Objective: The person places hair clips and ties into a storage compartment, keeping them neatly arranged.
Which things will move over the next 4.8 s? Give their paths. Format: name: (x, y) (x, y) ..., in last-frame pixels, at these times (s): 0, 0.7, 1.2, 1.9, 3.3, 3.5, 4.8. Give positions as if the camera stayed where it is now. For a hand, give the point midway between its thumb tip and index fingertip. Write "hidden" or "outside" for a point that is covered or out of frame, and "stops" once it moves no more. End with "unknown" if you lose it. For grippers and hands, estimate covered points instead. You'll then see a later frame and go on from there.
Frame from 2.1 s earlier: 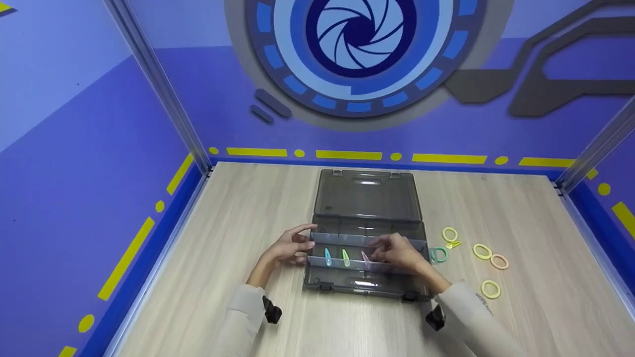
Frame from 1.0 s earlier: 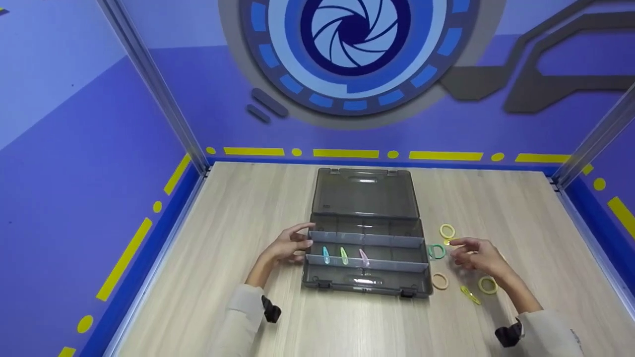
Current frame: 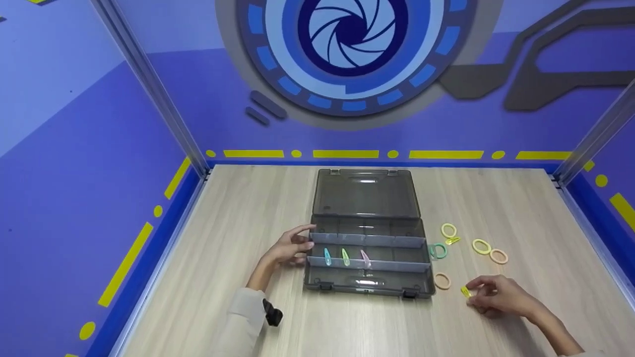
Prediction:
yellow hair clip: (468, 294) (466, 296) (461, 296) (454, 295) (463, 277) (468, 276) (438, 242)
right hand: (472, 298) (467, 298) (463, 301) (456, 296) (470, 284) (473, 283) (442, 242)

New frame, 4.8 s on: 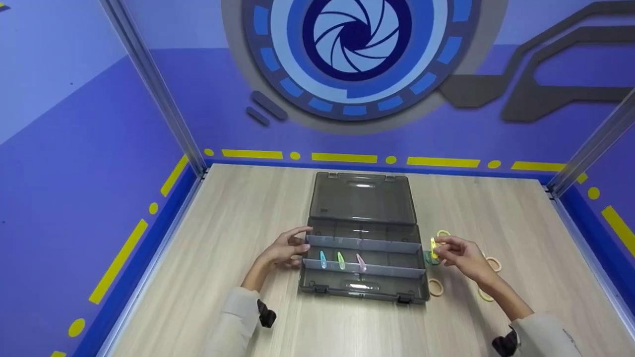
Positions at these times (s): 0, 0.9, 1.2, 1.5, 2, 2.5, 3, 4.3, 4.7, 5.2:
yellow hair clip: (434, 248) (415, 238) (405, 241) (389, 247) (380, 261) stops
right hand: (438, 248) (419, 239) (409, 242) (393, 248) (383, 261) (385, 264) (384, 264) (448, 246) (458, 257) (456, 254)

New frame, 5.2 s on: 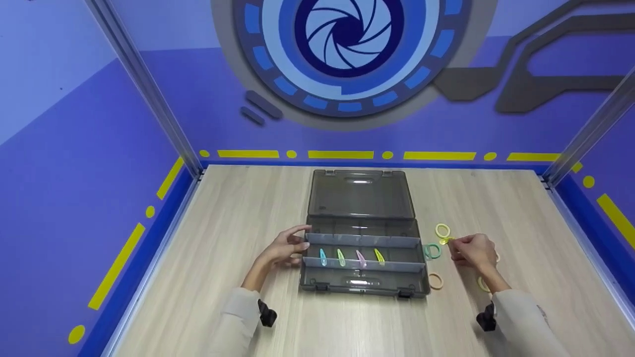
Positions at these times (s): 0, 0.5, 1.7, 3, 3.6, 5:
yellow hair clip: (446, 241) (446, 242) (449, 248) (411, 246) (399, 253) (397, 256)
right hand: (455, 247) (450, 246) (452, 250) (413, 246) (402, 254) (399, 258)

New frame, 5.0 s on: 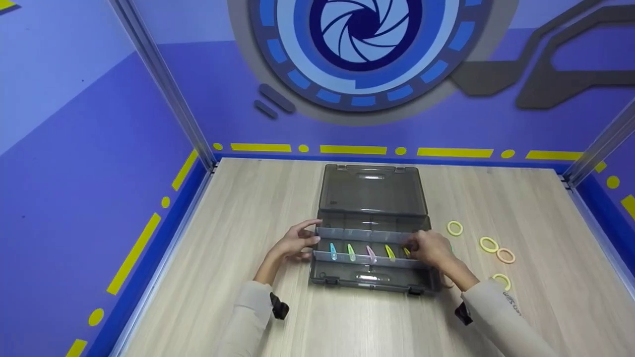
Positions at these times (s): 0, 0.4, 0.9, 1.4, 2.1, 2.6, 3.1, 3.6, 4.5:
peach hair tie: (446, 281) (446, 281) (446, 281) (446, 281) (446, 281) (448, 279) (453, 280) (464, 274) (472, 244)
right hand: (410, 255) (412, 255) (415, 249) (438, 251) (452, 273) (446, 276) (452, 276) (467, 271) (477, 243)

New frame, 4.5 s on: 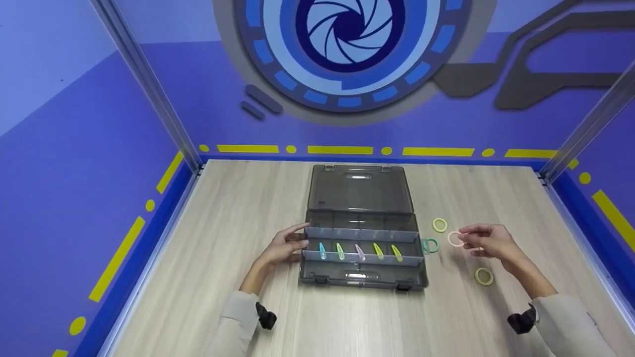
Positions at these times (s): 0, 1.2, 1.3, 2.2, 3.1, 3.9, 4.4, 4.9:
peach hair tie: (456, 239) (385, 219) (381, 218) (346, 212) (324, 224) (320, 229) stops
right hand: (461, 238) (394, 221) (391, 220) (353, 214) (331, 224) (330, 225) (357, 200) (408, 193)

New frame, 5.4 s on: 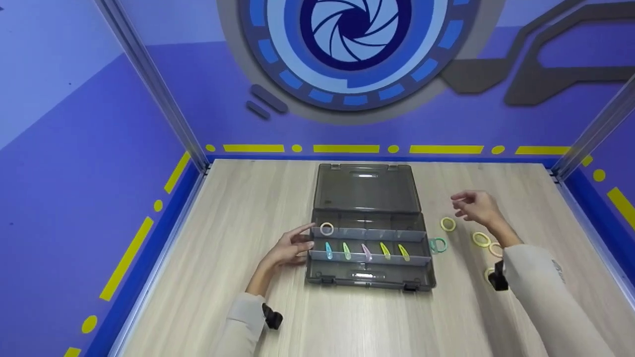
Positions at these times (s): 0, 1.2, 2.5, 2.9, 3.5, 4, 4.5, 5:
green hair tie: (439, 245) (439, 245) (455, 237) (457, 228) (441, 213) (416, 214) (393, 209) (374, 212)
right hand: (455, 205) (442, 240) (464, 235) (464, 226) (450, 213) (426, 214) (402, 210) (382, 213)

